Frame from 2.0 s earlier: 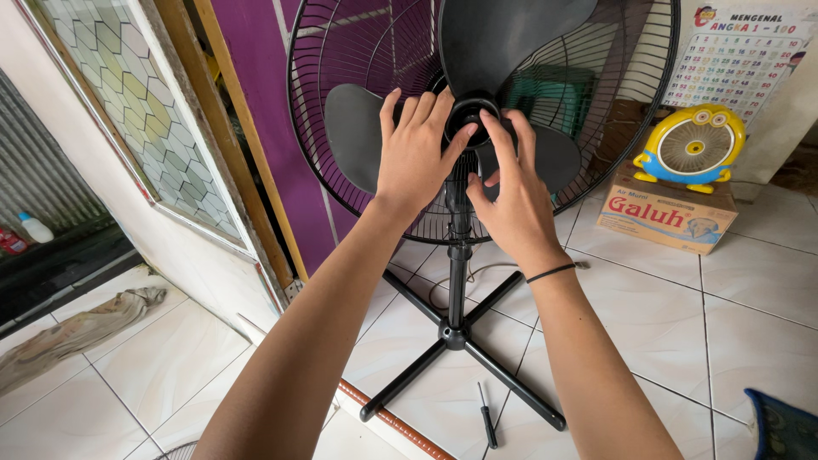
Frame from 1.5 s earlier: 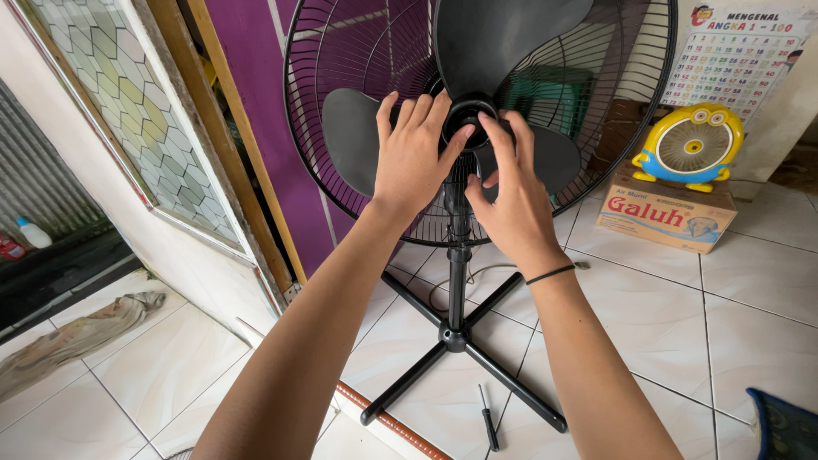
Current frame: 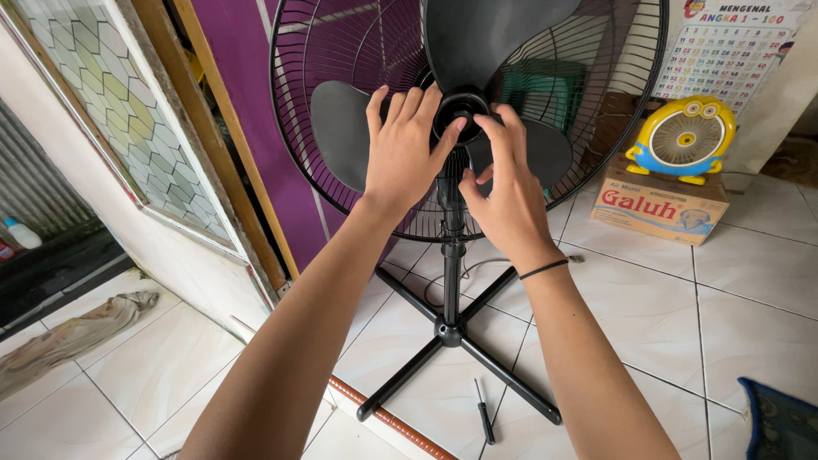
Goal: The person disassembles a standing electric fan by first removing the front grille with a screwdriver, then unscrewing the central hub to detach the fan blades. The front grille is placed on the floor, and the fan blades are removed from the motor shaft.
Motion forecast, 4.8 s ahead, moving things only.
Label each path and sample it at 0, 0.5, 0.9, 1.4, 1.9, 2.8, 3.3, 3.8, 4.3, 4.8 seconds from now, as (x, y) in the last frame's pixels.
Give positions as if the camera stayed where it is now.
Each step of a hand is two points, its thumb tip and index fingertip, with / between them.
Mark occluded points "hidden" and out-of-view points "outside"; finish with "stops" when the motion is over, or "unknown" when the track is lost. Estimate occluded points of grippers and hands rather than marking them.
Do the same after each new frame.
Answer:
left hand: (460, 120)/(440, 80) (457, 120)/(437, 80) (459, 120)/(437, 81) (459, 121)/(437, 84) (460, 121)/(436, 83) (457, 121)/(433, 82) (456, 122)/(431, 78) (457, 124)/(426, 86) stops

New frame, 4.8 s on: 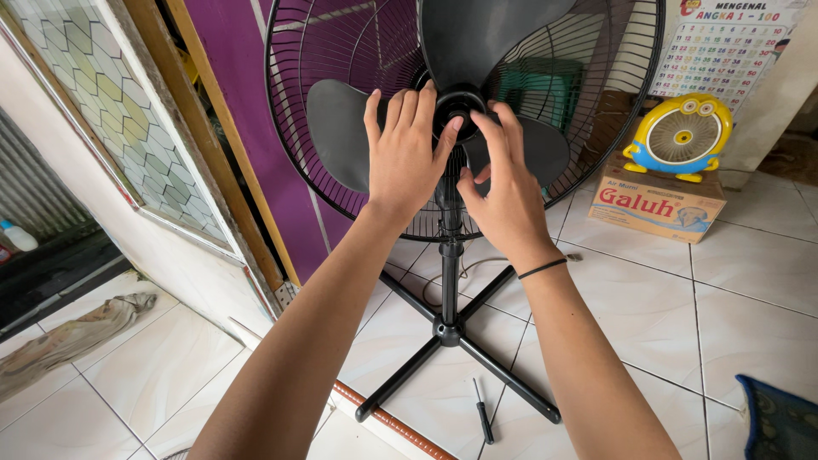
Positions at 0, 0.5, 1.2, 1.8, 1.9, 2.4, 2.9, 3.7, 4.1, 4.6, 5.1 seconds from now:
left hand: (459, 118)/(430, 84) (458, 116)/(430, 84) (459, 119)/(429, 83) (461, 119)/(430, 80) (460, 118)/(430, 81) (459, 117)/(432, 84) (460, 118)/(431, 84) (457, 117)/(432, 83) (464, 117)/(439, 80) (461, 121)/(446, 70) (468, 112)/(448, 70)
right hand: (462, 176)/(476, 113) (463, 177)/(479, 105) (460, 174)/(476, 110) (461, 176)/(478, 105) (462, 176)/(478, 109) (461, 177)/(479, 114) (463, 179)/(479, 113) (472, 172)/(488, 102) (473, 150)/(481, 96) (465, 159)/(476, 101) (458, 168)/(474, 101)

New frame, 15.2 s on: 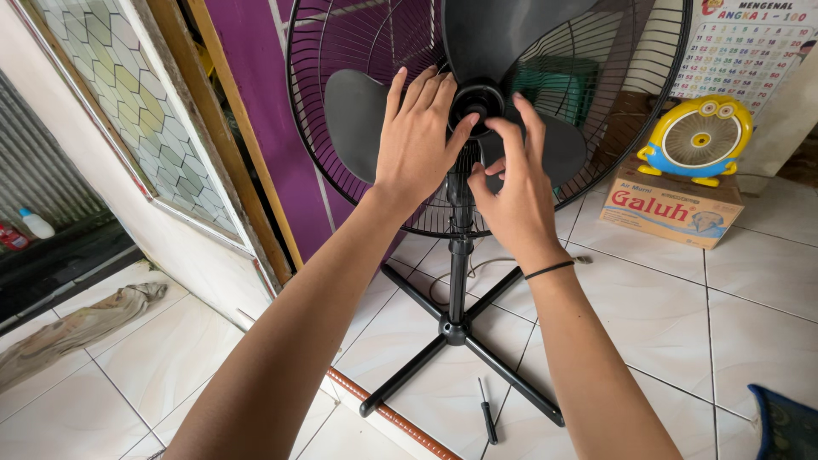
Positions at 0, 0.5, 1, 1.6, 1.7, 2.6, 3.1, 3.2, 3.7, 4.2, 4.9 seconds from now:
black three-blade fan propeller: (478, 106) (474, 104) (474, 102) (474, 103) (471, 104) (489, 99) (495, 97) (492, 100) (481, 102) stops
small black hub nut: (477, 112) (474, 112) (474, 109) (474, 109) (471, 109) (488, 106) (495, 104) (492, 107) (481, 108) stops
left hand: (474, 115)/(450, 75) (474, 112)/(449, 69) (473, 110)/(448, 68) (474, 109)/(449, 66) (472, 113)/(447, 69) (489, 107)/(460, 74) (496, 106)/(465, 73) (494, 109)/(462, 76) (482, 110)/(451, 77) stops
right hand: (476, 170)/(488, 116) (476, 167)/(489, 111) (472, 166)/(488, 110) (471, 170)/(488, 105) (472, 167)/(486, 114) (483, 213)/(494, 214) (516, 206)/(531, 194) (533, 205)/(551, 190) (483, 164)/(494, 103) stops

